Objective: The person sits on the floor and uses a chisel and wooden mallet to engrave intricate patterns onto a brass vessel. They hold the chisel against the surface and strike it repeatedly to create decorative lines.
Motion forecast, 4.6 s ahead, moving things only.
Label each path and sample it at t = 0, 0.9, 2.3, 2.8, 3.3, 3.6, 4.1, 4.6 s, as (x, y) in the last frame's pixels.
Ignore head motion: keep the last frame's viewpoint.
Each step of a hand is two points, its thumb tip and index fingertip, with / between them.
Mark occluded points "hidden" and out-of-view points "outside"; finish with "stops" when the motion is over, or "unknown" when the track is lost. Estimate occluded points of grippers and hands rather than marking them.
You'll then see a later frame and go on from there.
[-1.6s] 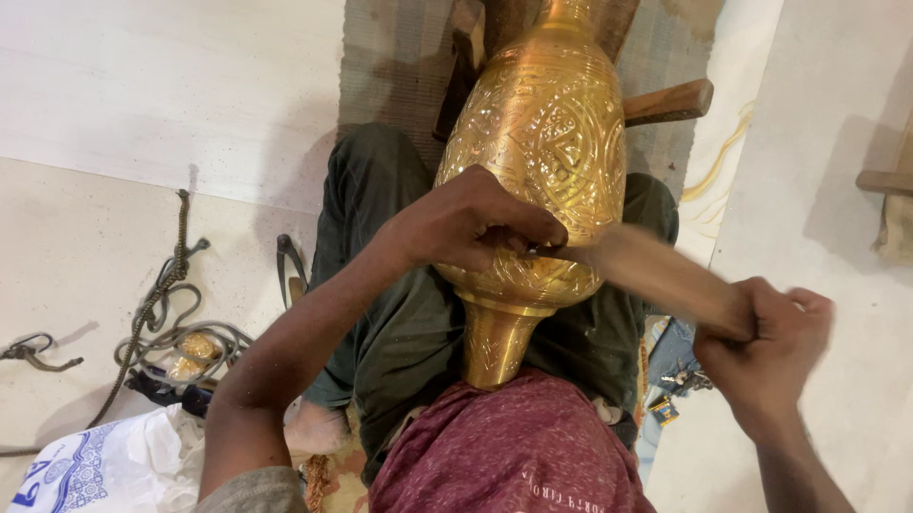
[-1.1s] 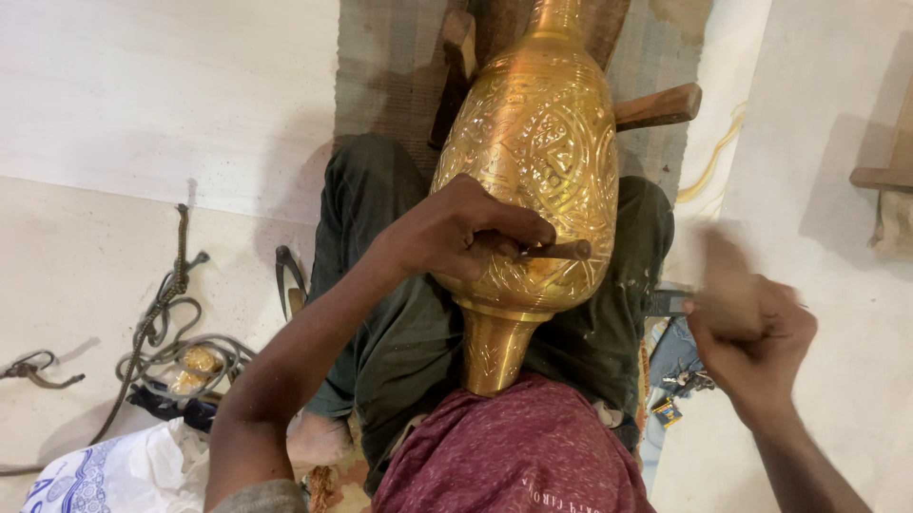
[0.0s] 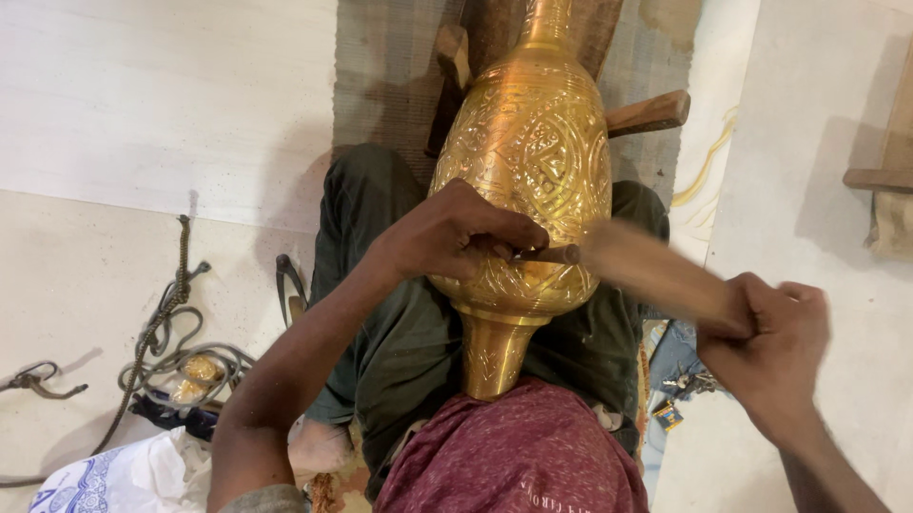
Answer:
wooden mallet: (673, 282) (830, 309) (703, 330) (678, 275) (619, 289) (603, 247) (568, 271) (611, 241)
metal chisel: (549, 255) (552, 256) (555, 283) (515, 244) (541, 259) (540, 275) stops
left hand: (479, 262)/(540, 230) (486, 255)/(542, 234) (496, 270)/(552, 264) (508, 271)/(522, 246) (506, 272)/(540, 247) (495, 280)/(536, 259) (488, 295)/(525, 261) (510, 294)/(536, 254)
right hand: (706, 323)/(724, 318) (704, 315)/(726, 313) (714, 348)/(731, 341) (617, 337)/(632, 323) (580, 347)/(599, 325) (599, 320)/(628, 300) (669, 318)/(674, 285) (664, 313)/(675, 281)

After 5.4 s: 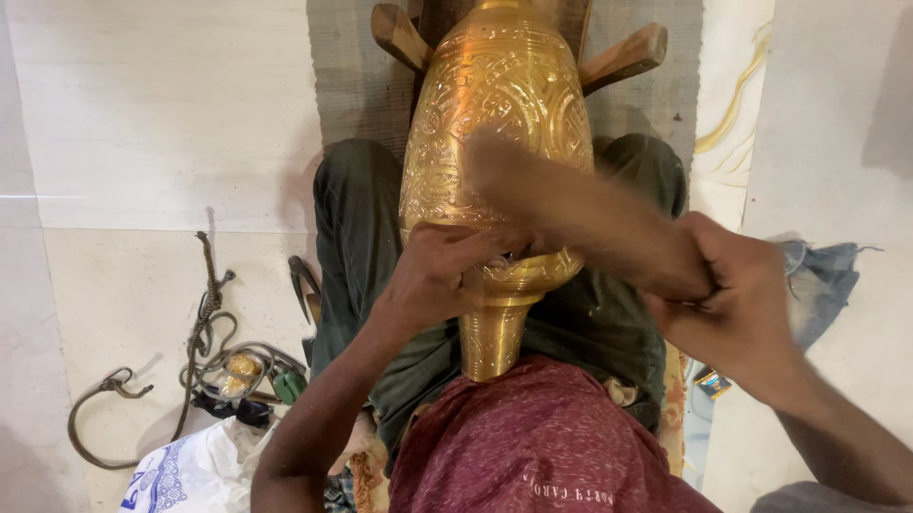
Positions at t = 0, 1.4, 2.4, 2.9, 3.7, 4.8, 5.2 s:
wooden mallet: (595, 221) (637, 238) (811, 328) (754, 265) (640, 261) (751, 314) (783, 311)
left hand: (493, 264)/(524, 231) (513, 279)/(550, 239) (527, 275)/(569, 246) (531, 279)/(569, 243) (540, 285)/(569, 252) (537, 282)/(564, 258) (530, 277)/(565, 254)
right hand: (656, 293)/(666, 260) (653, 306)/(666, 298) (654, 305)/(684, 294) (652, 312)/(666, 326) (652, 318)/(673, 309) (647, 329)/(669, 330) (646, 321)/(665, 322)

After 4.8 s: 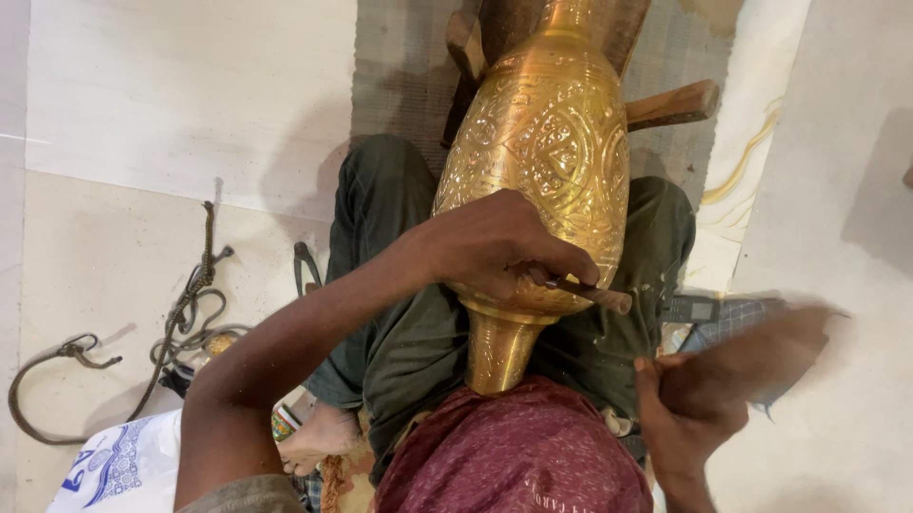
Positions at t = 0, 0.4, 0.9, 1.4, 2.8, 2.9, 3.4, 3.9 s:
wooden mallet: (746, 362) (779, 363) (677, 311) (692, 346) (658, 312) (700, 313) (780, 348) (810, 401)
left hand: (564, 304)/(592, 284) (556, 298)/(595, 281) (552, 292)/(589, 280) (552, 292)/(587, 278) (541, 287)/(586, 267) (545, 284)/(590, 267) (528, 276)/(584, 267) (527, 276)/(584, 270)

